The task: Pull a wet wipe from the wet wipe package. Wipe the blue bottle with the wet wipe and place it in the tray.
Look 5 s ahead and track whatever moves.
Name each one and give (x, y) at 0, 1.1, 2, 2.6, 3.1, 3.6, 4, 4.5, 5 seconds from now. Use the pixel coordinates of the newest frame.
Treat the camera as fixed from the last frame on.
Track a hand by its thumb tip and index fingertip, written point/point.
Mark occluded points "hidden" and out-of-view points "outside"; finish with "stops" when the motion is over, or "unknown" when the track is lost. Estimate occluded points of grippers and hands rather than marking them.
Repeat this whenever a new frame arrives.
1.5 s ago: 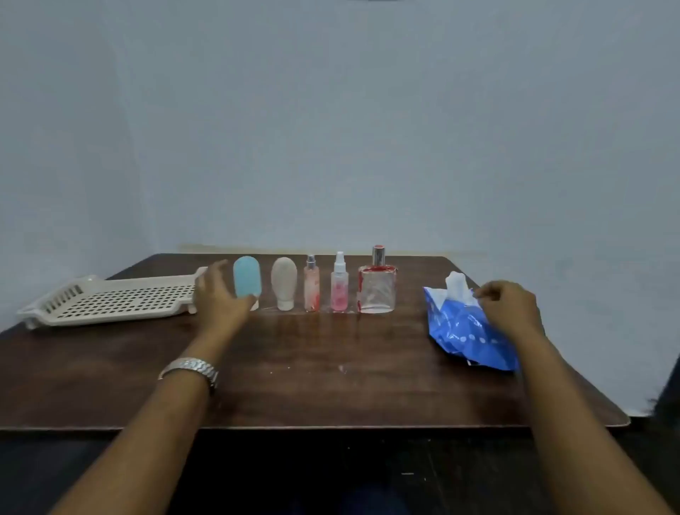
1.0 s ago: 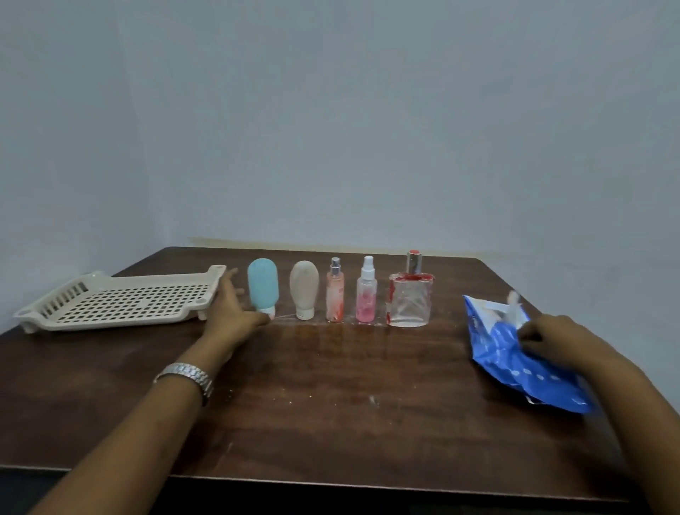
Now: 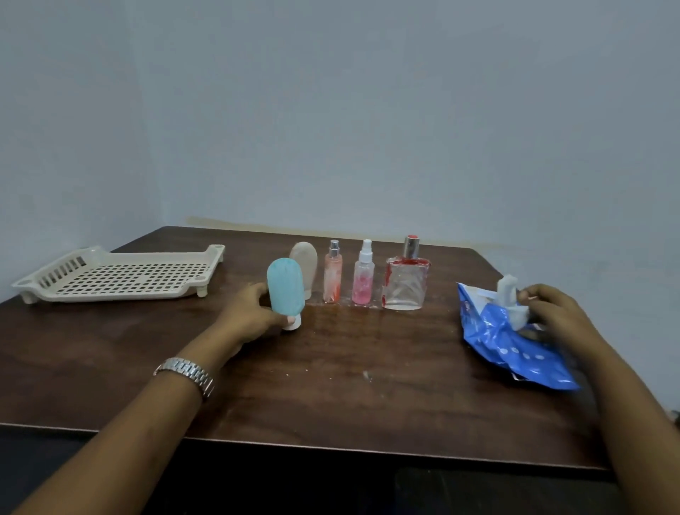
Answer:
blue squeeze bottle with white cap: (286, 291) (348, 298) stops
white wet wipe: (513, 308) (508, 303) (505, 303) (494, 286) (502, 264) (391, 289) (354, 285) (365, 283) (406, 262)
blue wet wipe package: (510, 342) (496, 341) (493, 345) (500, 349) (500, 346) (516, 342) stops
left hand: (293, 321)/(278, 287) (359, 331)/(341, 294) (492, 339)/(475, 309) (492, 354)/(471, 309) (491, 317)/(471, 285) (385, 294)/(384, 283) (344, 281)/(338, 279) (354, 288)/(362, 276) (326, 301)/(318, 253)
right hand: (527, 306)/(520, 305) (517, 301)/(501, 292) (495, 313)/(490, 300) (512, 286)/(498, 266) (505, 266)/(504, 243) (396, 278)/(399, 253) (360, 278)/(370, 260) (373, 267)/(362, 266) (401, 258)/(408, 257)

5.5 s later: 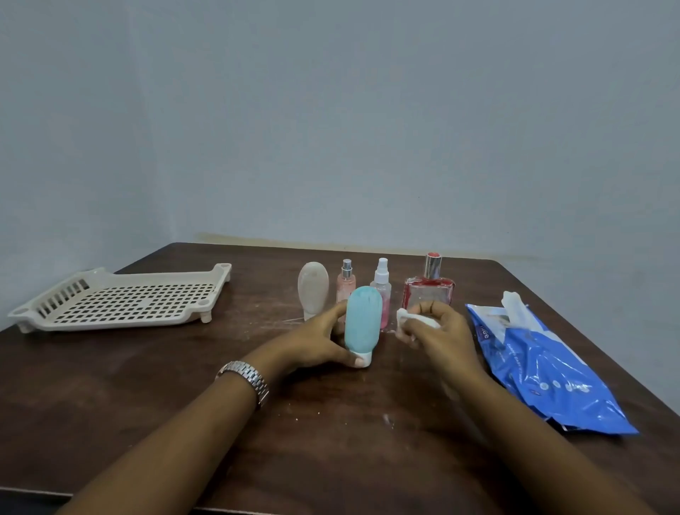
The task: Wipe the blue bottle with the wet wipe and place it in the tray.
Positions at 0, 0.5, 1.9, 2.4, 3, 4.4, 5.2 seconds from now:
blue squeeze bottle with white cap: (362, 324) (350, 309) (356, 318) stops
white wet wipe: (414, 321) (385, 325) (367, 337) (363, 334) (358, 331) (378, 327) (368, 316)
left hand: (368, 365)/(369, 301) (359, 346)/(358, 305) (370, 357)/(376, 342) (366, 360)/(371, 345) (367, 359)/(376, 341) stops
right hand: (403, 319)/(405, 314) (376, 323)/(371, 305) (377, 341)/(360, 332) (356, 355)/(345, 344) (371, 340)/(356, 336) (375, 330)/(367, 320) (378, 320)/(368, 312)

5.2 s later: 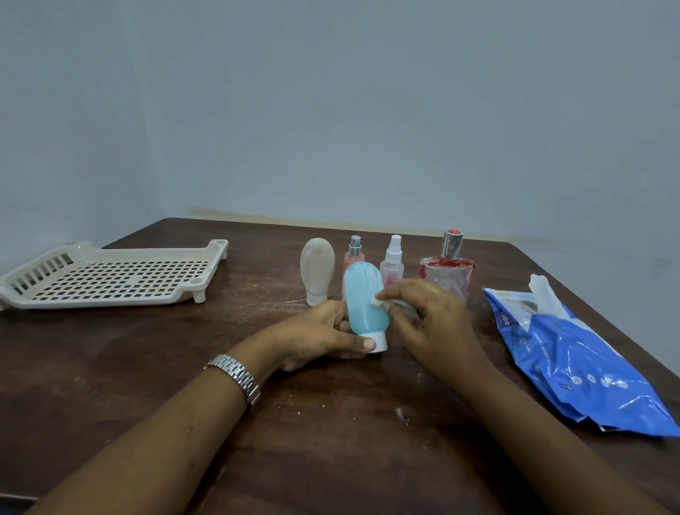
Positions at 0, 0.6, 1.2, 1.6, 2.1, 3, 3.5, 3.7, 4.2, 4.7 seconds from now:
white wet wipe: (379, 301) hidden hidden hidden hidden (375, 302) (386, 281) (397, 283) (384, 274) (390, 271)
right hand: (390, 304)/(379, 295) (372, 310)/(362, 308) (375, 303)/(364, 301) (368, 315)/(361, 314) (368, 308)/(359, 303) (387, 304)/(372, 299) (397, 289)/(385, 276) (404, 287)/(391, 277) (395, 282)/(385, 274) (402, 273)/(390, 267)

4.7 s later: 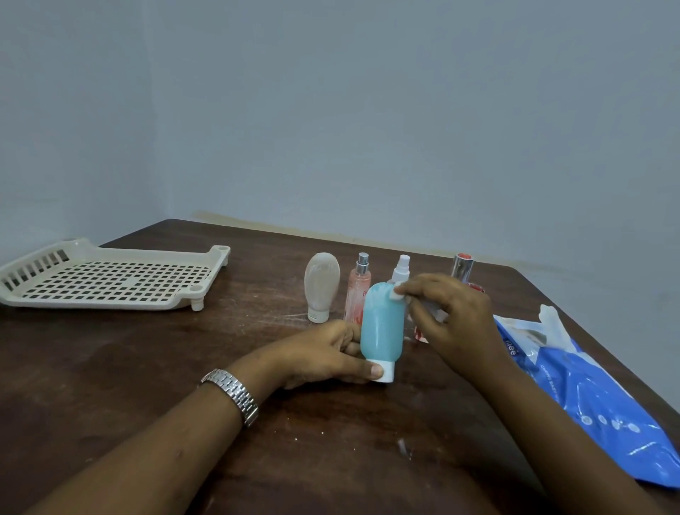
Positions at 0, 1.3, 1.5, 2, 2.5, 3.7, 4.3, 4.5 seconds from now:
blue squeeze bottle with white cap: (382, 329) (385, 332) (383, 332) (386, 333) (389, 291) (369, 316) (349, 283) (347, 280)
white wet wipe: (398, 292) (377, 294) (377, 317) (380, 288) hidden (397, 320) (384, 319) (382, 316)
left hand: (381, 375)/(395, 358) (388, 376)/(393, 358) (387, 375)/(392, 363) (392, 379)/(397, 356) (372, 376)/(366, 354) (375, 355)/(389, 341) (362, 317)/(371, 305) (360, 314)/(369, 303)
right hand: (411, 296)/(398, 289) (393, 301)/(379, 289) (387, 318)/(376, 315) (395, 293)/(382, 280) (365, 348)/(366, 339) (390, 306)/(397, 298) (378, 323)/(392, 306) (377, 322)/(394, 300)

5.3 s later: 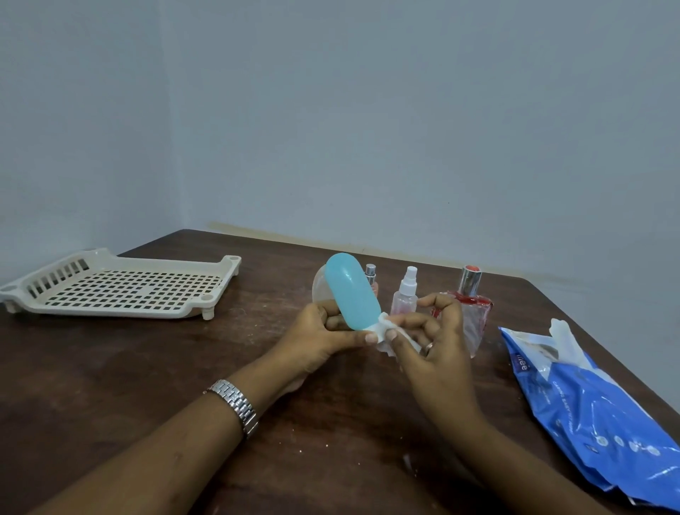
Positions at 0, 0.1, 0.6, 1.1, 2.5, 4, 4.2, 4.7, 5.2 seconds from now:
blue squeeze bottle with white cap: (354, 295) (360, 298) (365, 292) (375, 292) (365, 307) (342, 357) stops
white wet wipe: (389, 332) (396, 341) (393, 343) (405, 329) (407, 344) (368, 362) (368, 372) (372, 347) (368, 361)
left hand: (373, 340)/(371, 313) (373, 344)/(375, 314) (372, 339)/(381, 312) (373, 334)/(372, 304) (381, 339)/(370, 297) (328, 386)/(367, 353) (331, 392)/(365, 356) (334, 395)/(365, 358) (339, 395)/(359, 353)
right hand: (387, 329)/(411, 302) (392, 324)/(411, 302) (394, 325)/(397, 304) (379, 334)/(403, 304) (369, 340)/(382, 330) (364, 372)/(358, 361) (368, 383)/(360, 373) (369, 343)/(361, 326) (360, 356)/(352, 341)

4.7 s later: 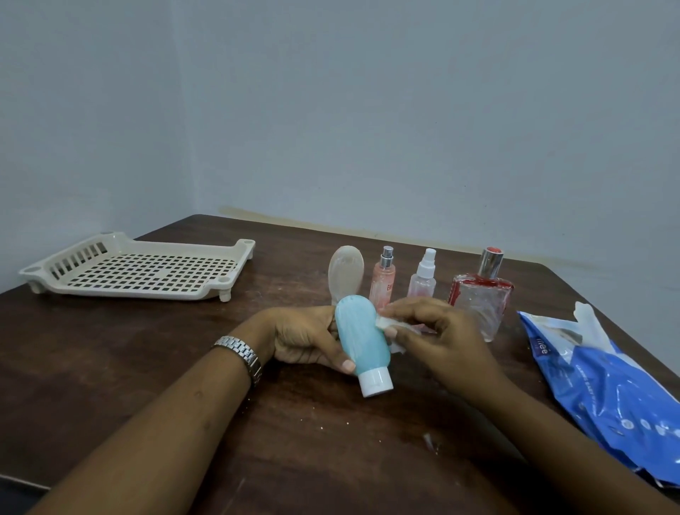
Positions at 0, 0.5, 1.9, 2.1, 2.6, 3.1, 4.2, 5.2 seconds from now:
blue squeeze bottle with white cap: (363, 343) (362, 340) (358, 341) (364, 338) (372, 339) (373, 342) (363, 330) (368, 314)
white wet wipe: (391, 329) (388, 343) (362, 349) (364, 337) (366, 329) (364, 315) (378, 345) (387, 323)
left hand: (354, 377)/(383, 340) (359, 376)/(377, 335) (361, 372)/(377, 338) (366, 362)/(382, 333) (376, 359)/(390, 328) (372, 356)/(390, 330) (370, 317)/(385, 317) (337, 269)/(381, 298)
right hand: (388, 326)/(380, 309) (379, 338)/(371, 323) (367, 351)/(352, 348) (371, 341)/(357, 333) (372, 325)/(360, 317) (371, 318)/(358, 306) (373, 352)/(362, 346) (383, 328)/(379, 319)

